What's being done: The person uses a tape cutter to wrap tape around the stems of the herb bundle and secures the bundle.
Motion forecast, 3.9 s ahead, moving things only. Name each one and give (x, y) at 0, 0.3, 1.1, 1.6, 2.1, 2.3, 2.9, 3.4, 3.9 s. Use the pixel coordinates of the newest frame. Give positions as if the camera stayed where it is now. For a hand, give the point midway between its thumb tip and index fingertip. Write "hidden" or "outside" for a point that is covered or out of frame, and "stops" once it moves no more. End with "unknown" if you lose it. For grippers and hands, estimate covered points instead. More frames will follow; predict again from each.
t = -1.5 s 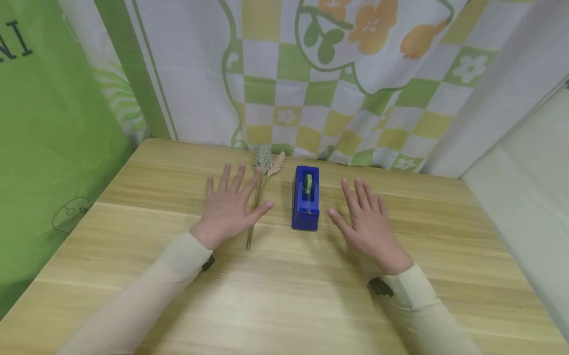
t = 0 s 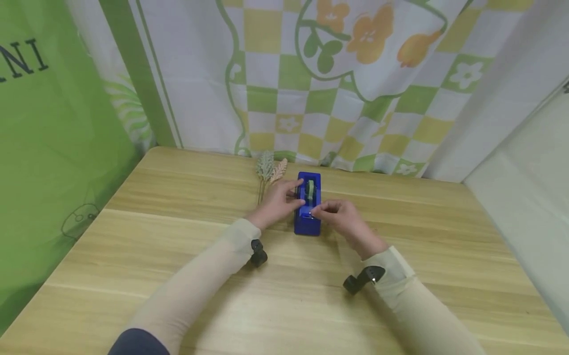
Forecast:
clear tape strip: (310, 205) (311, 204) (313, 203) (313, 202) (315, 204) (315, 205) (315, 209) (315, 213) (313, 217)
right hand: (315, 212) (317, 211) (317, 207) (316, 211) (320, 215) (320, 218) (319, 226) (319, 233) (316, 239)

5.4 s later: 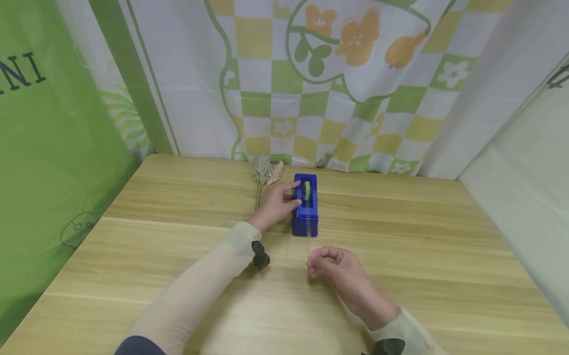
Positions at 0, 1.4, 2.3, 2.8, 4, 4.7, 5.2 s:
green and pink herb bundle: (261, 188) (261, 188) (262, 194) (262, 194) (259, 178) (239, 210) (221, 245)
left hand: (305, 191) (305, 190) (265, 203) (262, 211) (256, 196) (224, 226) (202, 256)
right hand: (312, 257) (314, 276) (319, 274) stops

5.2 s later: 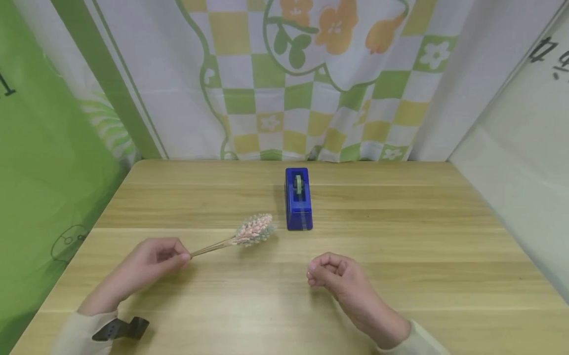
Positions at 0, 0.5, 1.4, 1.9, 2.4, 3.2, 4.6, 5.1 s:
green and pink herb bundle: (213, 247) (241, 255) (296, 243) (315, 248) (322, 248) stops
left hand: (195, 259) (221, 263) (279, 249) (296, 251) (303, 253) stops

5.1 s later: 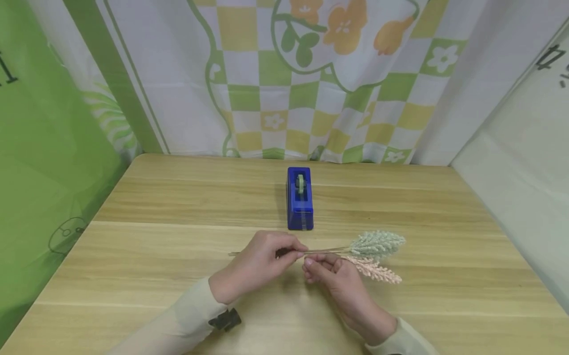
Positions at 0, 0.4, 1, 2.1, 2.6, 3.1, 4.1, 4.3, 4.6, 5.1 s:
right hand: (309, 260) (309, 260) (306, 271) (312, 248) (312, 252) (314, 252) stops

